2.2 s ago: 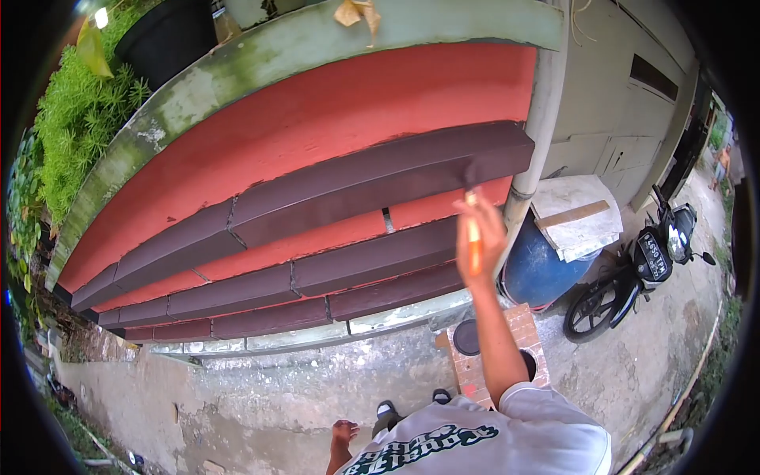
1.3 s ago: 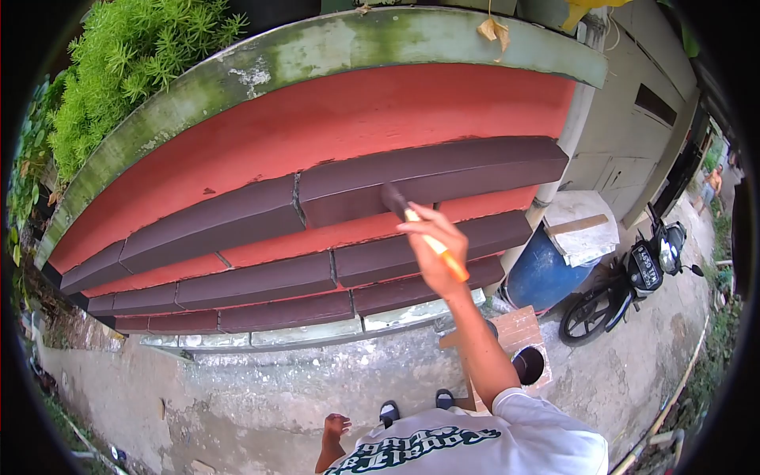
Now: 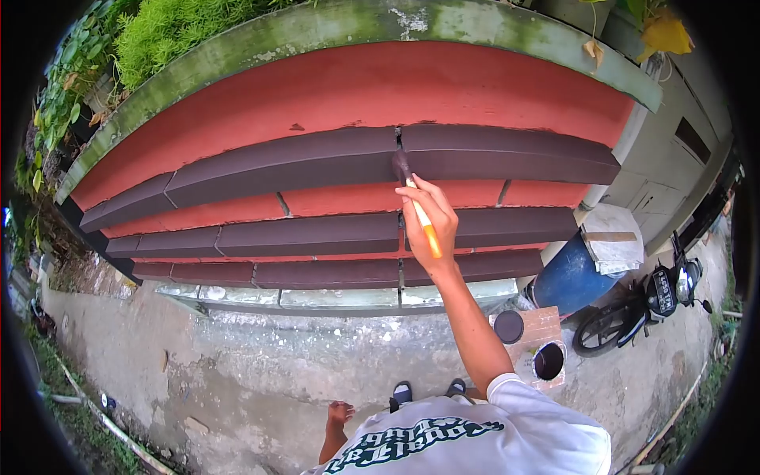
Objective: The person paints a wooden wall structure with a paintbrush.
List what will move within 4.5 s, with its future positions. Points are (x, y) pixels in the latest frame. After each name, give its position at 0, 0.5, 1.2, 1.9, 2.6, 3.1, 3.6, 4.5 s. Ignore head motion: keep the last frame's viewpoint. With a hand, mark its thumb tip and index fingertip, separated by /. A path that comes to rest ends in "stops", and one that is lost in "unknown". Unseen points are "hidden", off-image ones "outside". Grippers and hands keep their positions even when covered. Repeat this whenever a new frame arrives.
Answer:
paintbrush with orange handle: (417, 204) (507, 196) (569, 204) (612, 212) (610, 219) (615, 215) (580, 211) (616, 202)
left hand: (346, 404)/(346, 402) (347, 397)/(346, 396) (368, 391)/(367, 389) (397, 388)/(398, 386) (410, 380)/(411, 379) (411, 388)/(412, 386) (418, 383)/(417, 381) (414, 378)/(416, 377)
right hand: (409, 200)/(404, 188) (502, 192)/(499, 181) (565, 200)/(565, 190) (604, 207)/(603, 197) (606, 210)/(606, 202) (613, 208)/(612, 203) (574, 206)/(576, 198) (610, 197)/(610, 192)

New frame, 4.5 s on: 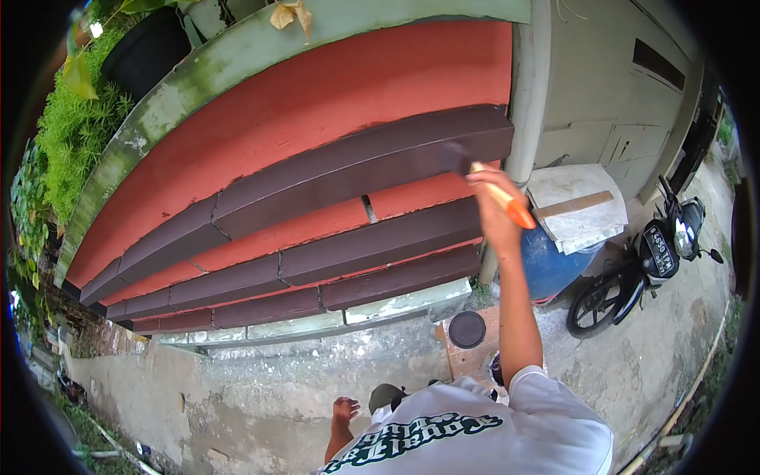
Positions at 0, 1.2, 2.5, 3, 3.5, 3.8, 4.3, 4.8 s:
paintbrush with orange handle: (490, 188) (342, 222) (288, 260) (216, 280) (393, 228) (302, 249) (398, 210) (472, 193)
left hand: (348, 399)/(350, 398) (311, 414)/(311, 413) (281, 418)/(281, 415) (283, 417)/(283, 415) (295, 411)/(294, 409) (305, 399)/(303, 396) (328, 403)/(327, 400) (345, 393)/(344, 391)
right hand: (478, 184)/(474, 177) (336, 216)/(328, 207) (283, 251)/(277, 245) (215, 283)/(206, 277) (389, 223)/(384, 212) (298, 245)/(287, 236) (389, 207)/(378, 199) (469, 186)/(461, 176)

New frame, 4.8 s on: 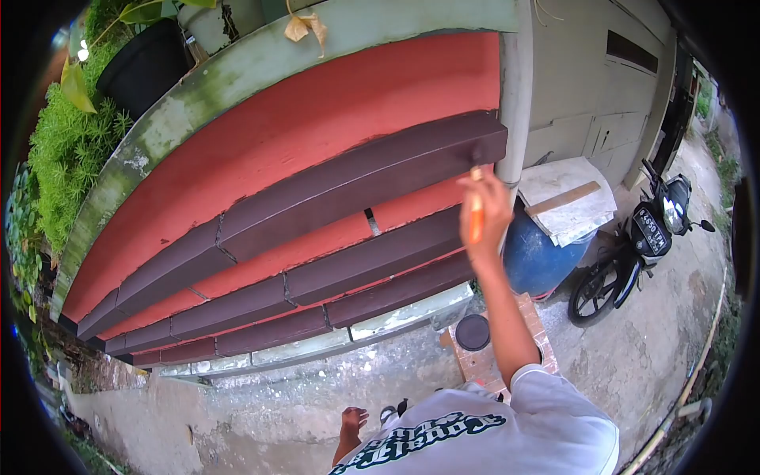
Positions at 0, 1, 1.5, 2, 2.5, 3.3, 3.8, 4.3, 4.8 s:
paintbrush with orange handle: (477, 195) (435, 229) (507, 183) (402, 222) (395, 217) (224, 294) (296, 269) (277, 283) (234, 298)
left hand: (362, 409)/(360, 407) (365, 410)/(366, 409) (360, 415)/(363, 415) (356, 416)/(358, 415) (343, 426)/(343, 425) (310, 442)/(311, 441) (297, 426)/(297, 425) (300, 434)/(303, 434) (300, 433)/(300, 431)
right hand: (474, 189)/(466, 180) (425, 227)/(418, 219) (499, 178)/(492, 165) (390, 222)/(382, 213) (390, 210)/(380, 203) (220, 294)/(212, 292) (291, 263)/(283, 254) (273, 282)/(265, 277) (231, 296)/(222, 293)

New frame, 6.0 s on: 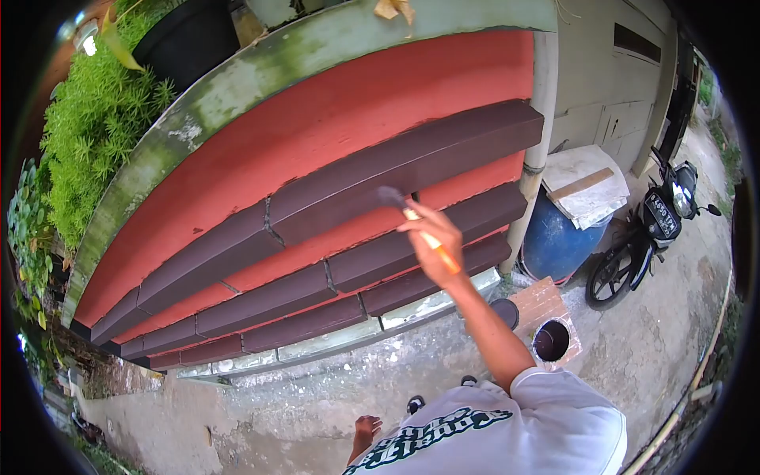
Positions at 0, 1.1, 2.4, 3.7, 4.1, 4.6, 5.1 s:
paintbrush with orange handle: (422, 229) (442, 212) (393, 224) (403, 236) (288, 284) (454, 210) (549, 170)
left hand: (373, 416)/(375, 414) (398, 396)/(400, 394) (384, 415)/(384, 414) (338, 419)/(339, 417) (345, 417)/(344, 415) (365, 400)/(365, 399) (397, 386)/(396, 385)
right hand: (414, 231)/(407, 226) (434, 219)/(430, 212) (387, 232)/(379, 219) (399, 236)/(392, 223) (291, 288)/(279, 282) (446, 212)/(438, 201) (545, 166)/(539, 157)

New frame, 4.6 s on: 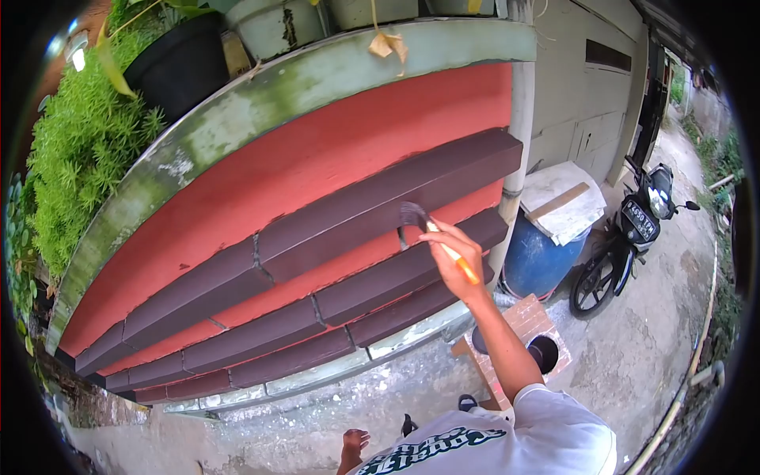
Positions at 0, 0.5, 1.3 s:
paintbrush with orange handle: (443, 242) (531, 195) (480, 203)
left hand: (360, 430)/(360, 429) (391, 413)/(391, 412) (376, 429)/(384, 429)
right hand: (435, 244)/(427, 235) (526, 192)/(520, 184) (475, 203)/(469, 192)

